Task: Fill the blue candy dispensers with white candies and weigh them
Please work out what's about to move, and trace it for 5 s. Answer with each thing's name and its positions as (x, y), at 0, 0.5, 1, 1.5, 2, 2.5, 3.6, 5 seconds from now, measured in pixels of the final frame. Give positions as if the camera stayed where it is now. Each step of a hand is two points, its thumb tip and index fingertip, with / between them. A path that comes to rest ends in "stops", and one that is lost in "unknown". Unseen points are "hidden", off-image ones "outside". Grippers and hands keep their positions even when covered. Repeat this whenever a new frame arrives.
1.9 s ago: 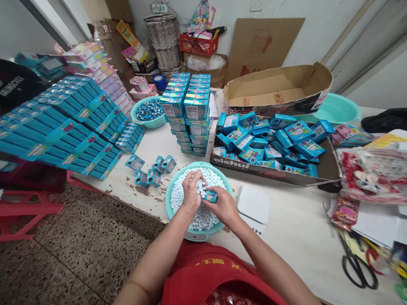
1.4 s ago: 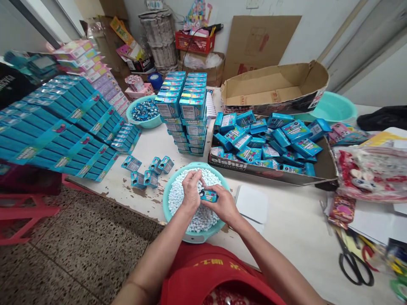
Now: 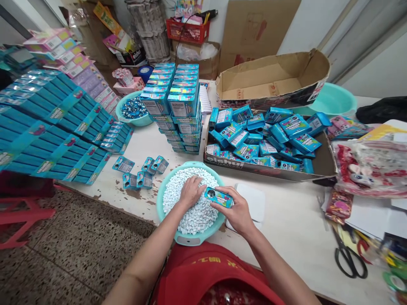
blue candy dispenser: (219, 198) (220, 200) (202, 204) (201, 200) (202, 197) (204, 200) (224, 196) (256, 200)
left hand: (204, 185)/(204, 182) (197, 184)/(194, 189) unknown
right hand: (212, 202)/(214, 190) (213, 203)/(217, 193) (195, 207)/(195, 195) (196, 203)/(196, 193) (194, 202)/(195, 191) (197, 201)/(198, 190) (217, 203)/(220, 190) (269, 142)/(273, 148)

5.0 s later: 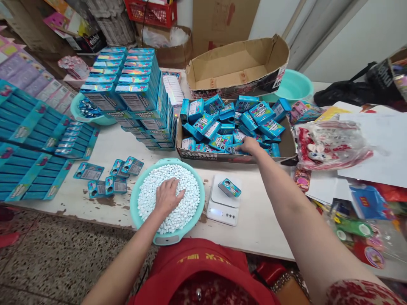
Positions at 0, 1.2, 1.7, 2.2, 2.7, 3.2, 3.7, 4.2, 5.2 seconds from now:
blue candy dispenser: (240, 147) (206, 200) (204, 206) (180, 198) (179, 196) (178, 195) (177, 196) (196, 193) (180, 198)
left hand: (182, 190)/(180, 181) (159, 180)/(161, 179) (159, 182)/(161, 182) (154, 178)/(158, 180) (159, 175)/(160, 180) (159, 173)/(164, 180) (146, 170)/(153, 171) (184, 185)/(177, 185) (158, 177)/(155, 176)
right hand: (239, 132)/(243, 137) (215, 193)/(201, 181) (217, 183)/(189, 189) (175, 203)/(180, 193) (173, 201)/(176, 191) (172, 198)/(175, 189) (172, 201)/(177, 189) (191, 199)/(197, 187) (172, 205)/(177, 192)

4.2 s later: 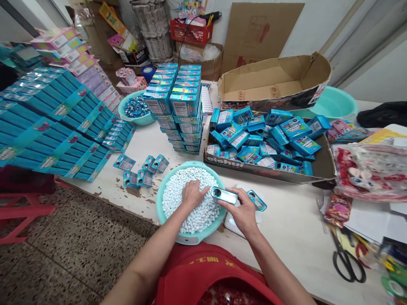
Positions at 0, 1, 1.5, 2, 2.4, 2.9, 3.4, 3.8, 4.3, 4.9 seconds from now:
blue candy dispenser: (224, 196) (208, 198) (207, 194) (207, 195) (207, 194) (207, 197) (209, 199) (235, 207) (285, 211) (233, 208)
left hand: (208, 188)/(201, 186) (193, 174)/(189, 173) (193, 171)/(193, 174) (192, 169)/(197, 177) (198, 170)/(200, 178) (201, 170)/(200, 177) (210, 175)/(208, 180) (204, 175)/(203, 182) (251, 196)/(249, 197) (220, 192)/(221, 195)
right hand: (219, 200)/(225, 190) (200, 203)/(206, 192) (199, 197)/(204, 188) (200, 196)/(205, 187) (199, 195)/(204, 186) (200, 199)/(204, 190) (202, 203)/(207, 193) (232, 215)/(235, 200) (282, 208)/(288, 205) (232, 216)/(235, 210)

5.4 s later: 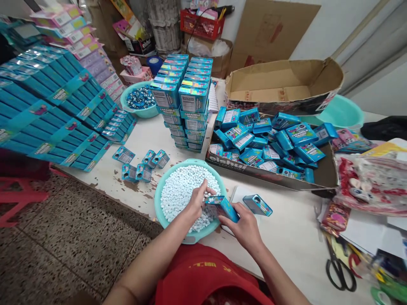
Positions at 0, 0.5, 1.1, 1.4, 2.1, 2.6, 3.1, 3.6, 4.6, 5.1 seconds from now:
blue candy dispenser: (258, 205) (258, 205) (258, 205) (258, 205) (258, 205) (259, 202) (200, 153) (167, 158) stops
blue candy dispenser: (221, 206) (267, 221) (300, 238) (303, 239) (294, 232) (296, 233) (255, 207) (255, 205) (250, 189) (154, 171)
left hand: (208, 178)/(213, 192) (208, 189)/(207, 190) (258, 208)/(267, 192) (218, 183)/(216, 182) (202, 189)/(203, 189) (259, 196)/(266, 194) (206, 158)/(200, 149) (169, 158)/(161, 151) (253, 193)/(250, 184) (154, 174)/(149, 169)
right hand: (220, 214)/(225, 210) (263, 227)/(266, 219) (297, 240)/(302, 237) (300, 241)/(304, 238) (293, 235)/(296, 233) (296, 235)/(299, 233) (256, 209)/(261, 206) (296, 232)/(292, 229) (297, 207)/(298, 202) (297, 139)/(319, 131)

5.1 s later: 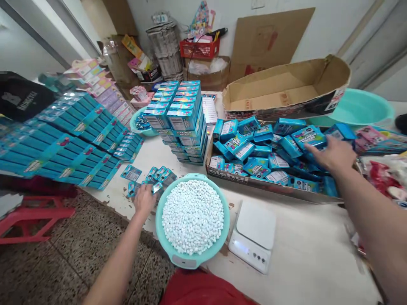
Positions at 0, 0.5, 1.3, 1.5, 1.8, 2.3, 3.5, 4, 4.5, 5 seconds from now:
blue candy dispenser: (308, 137) (325, 143) (284, 247) (307, 274) (298, 265) (239, 231) (202, 219) (202, 221) (200, 218) (220, 224)
left hand: (155, 192)/(151, 186) (170, 197)/(170, 190) (198, 200)/(196, 198) (200, 201)/(198, 198) (198, 199)/(196, 199) (185, 192)/(185, 196) (185, 189)/(188, 198) (186, 191)/(189, 196) (177, 191)/(183, 190) (206, 201)/(203, 197)
right hand: (302, 146)/(328, 135) (313, 147)/(333, 142) (293, 247)/(289, 239) (324, 276)/(320, 274) (284, 261)/(309, 258) (239, 233)/(241, 222) (198, 222)/(201, 213) (198, 224)/(200, 213) (198, 224)/(202, 213) (216, 229)/(222, 218)

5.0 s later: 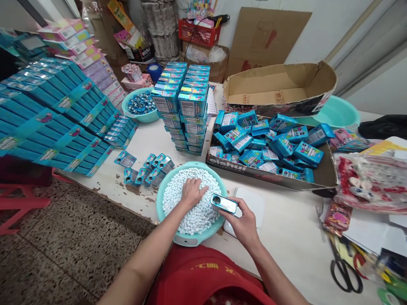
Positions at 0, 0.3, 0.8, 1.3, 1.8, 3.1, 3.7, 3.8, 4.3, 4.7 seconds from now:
blue candy dispenser: (225, 204) (222, 202) (207, 203) (208, 201) (209, 199) (212, 200) (215, 199) (215, 198) (212, 197) (218, 195)
left hand: (206, 186)/(203, 183) (203, 185)/(198, 188) (194, 178)/(194, 182) (197, 173)/(195, 178) (199, 171)/(198, 178) (205, 172)/(208, 177) (200, 170)/(202, 174) (199, 170)/(202, 175) (205, 177)/(209, 181) (213, 184)/(218, 183)
right hand: (221, 208)/(226, 199) (219, 207)/(225, 198) (205, 208)/(208, 198) (205, 205)/(207, 196) (207, 204)/(211, 195) (210, 204)/(212, 195) (213, 204)/(218, 194) (213, 204)/(218, 194) (210, 202)/(214, 192) (213, 199)/(217, 189)

